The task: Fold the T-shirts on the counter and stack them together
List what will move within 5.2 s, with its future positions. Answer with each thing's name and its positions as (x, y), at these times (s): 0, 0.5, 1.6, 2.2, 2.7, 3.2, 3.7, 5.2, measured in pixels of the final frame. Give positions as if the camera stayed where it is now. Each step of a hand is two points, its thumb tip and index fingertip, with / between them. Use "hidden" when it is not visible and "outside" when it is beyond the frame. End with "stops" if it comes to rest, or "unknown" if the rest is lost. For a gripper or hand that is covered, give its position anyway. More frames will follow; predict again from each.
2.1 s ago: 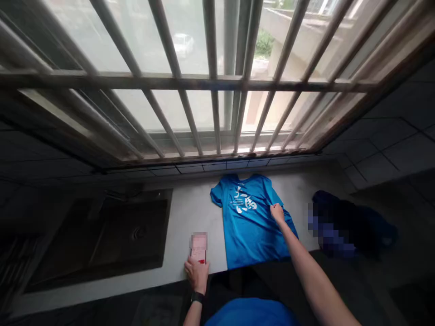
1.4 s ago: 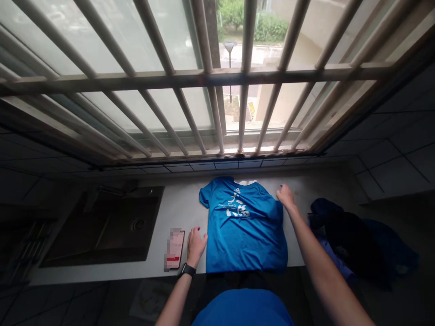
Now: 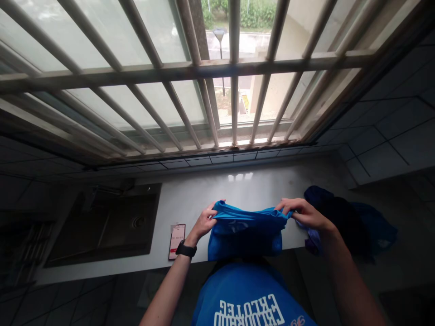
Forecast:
blue T-shirt with white print: (245, 228) (245, 220) (243, 214) (245, 213) (246, 212) (243, 211) stops
smartphone with red edge: (177, 241) (177, 241) (177, 241) (177, 236) (173, 238) (164, 243) stops
left hand: (220, 219)/(215, 225) (204, 198)/(209, 190) (208, 179)/(205, 177) (187, 241)/(169, 244) (184, 239)/(174, 240) (175, 242)/(163, 245) (171, 243)/(155, 248) (198, 198)/(195, 197)
right hand: (282, 212)/(282, 221) (272, 193)/(278, 197) (272, 181)/(271, 183) (276, 184)/(280, 181) (273, 216)/(277, 212) (275, 221)/(278, 218) (273, 221)/(275, 219) (277, 184)/(278, 186)

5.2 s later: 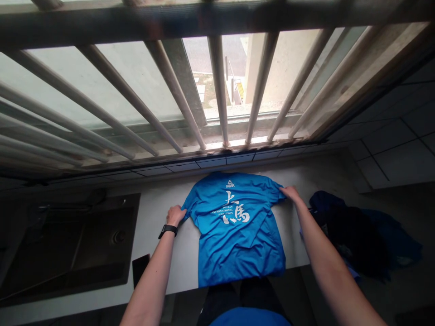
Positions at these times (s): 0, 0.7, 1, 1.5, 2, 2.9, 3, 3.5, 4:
blue T-shirt with white print: (239, 228) (234, 229) (238, 230) (242, 228) (242, 228) (235, 226) (233, 228) (234, 228) (233, 238)
left hand: (185, 210)/(182, 209) (191, 200)/(188, 203) (228, 189)/(224, 193) (228, 197)/(225, 194) (215, 181)/(215, 181) (213, 254)/(218, 259) (211, 260)/(217, 257) (216, 234)/(203, 230) (216, 234)/(215, 232)
right hand: (279, 191)/(281, 193) (243, 201)/(243, 191) (245, 204)/(242, 197) (255, 193)/(256, 186) unknown

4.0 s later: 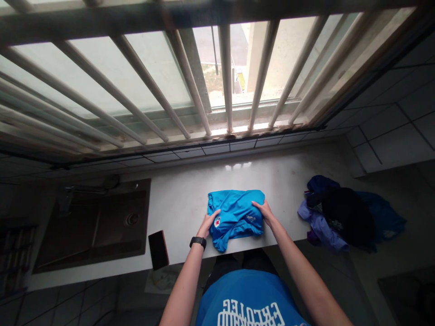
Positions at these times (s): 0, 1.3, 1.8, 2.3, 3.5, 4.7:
blue T-shirt with white print: (236, 216) (229, 208) (229, 210) (246, 215) (247, 217) (272, 280)
left hand: (221, 211)/(220, 211) (212, 215)/(209, 212) (227, 236)/(228, 229) (239, 222)/(235, 216) (225, 207)/(222, 208) (83, 270)/(94, 263)

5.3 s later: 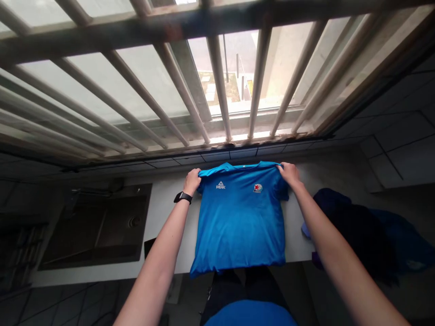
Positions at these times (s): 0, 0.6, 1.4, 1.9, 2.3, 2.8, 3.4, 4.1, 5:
left hand: (197, 178)/(202, 176) (196, 172)/(198, 174) (185, 174)/(185, 175) (187, 183)/(185, 186) (186, 173)/(183, 174) (200, 177)/(197, 179) (173, 183)/(172, 184) (194, 193)/(187, 190) (236, 181)/(236, 175)
right hand: (274, 167)/(278, 168) (268, 168)/(271, 167) (280, 164)/(281, 168) (282, 170)/(284, 176) (276, 175)/(276, 172) (247, 189)/(250, 182) (286, 182)/(283, 182) (275, 179)/(277, 179) (255, 192)/(251, 186)

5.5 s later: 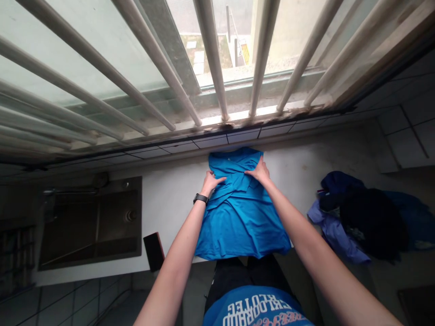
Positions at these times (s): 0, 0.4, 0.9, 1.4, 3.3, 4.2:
blue T-shirt with white print: (242, 206) (240, 205) (235, 187) (239, 205) (244, 222) (246, 221)
right hand: (247, 171)/(260, 157) (244, 160)/(244, 156) (257, 164)/(255, 152) (268, 221)/(263, 224) (259, 203)/(259, 193) (255, 237)/(259, 233)

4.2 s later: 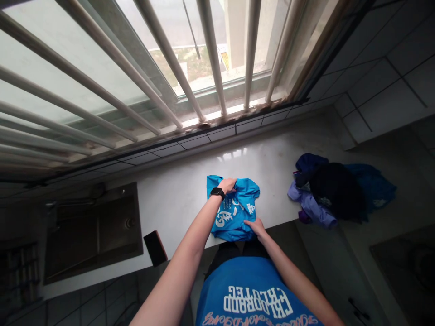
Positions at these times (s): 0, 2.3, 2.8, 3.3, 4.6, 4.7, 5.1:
blue T-shirt with white print: (235, 208) (212, 232) (198, 206) (191, 198) (177, 189) stops
left hand: (235, 192)/(237, 186) (168, 236)/(167, 226) (164, 206)/(163, 204) (160, 197)/(159, 196) (190, 221)/(188, 212) (193, 220)/(193, 211) (224, 226)/(223, 223)
right hand: (244, 221)/(248, 217) (232, 212)/(236, 210) (212, 177)/(209, 173) (203, 196)/(204, 186) (292, 215)/(294, 207) (309, 203)/(314, 193) (312, 180)/(308, 178)

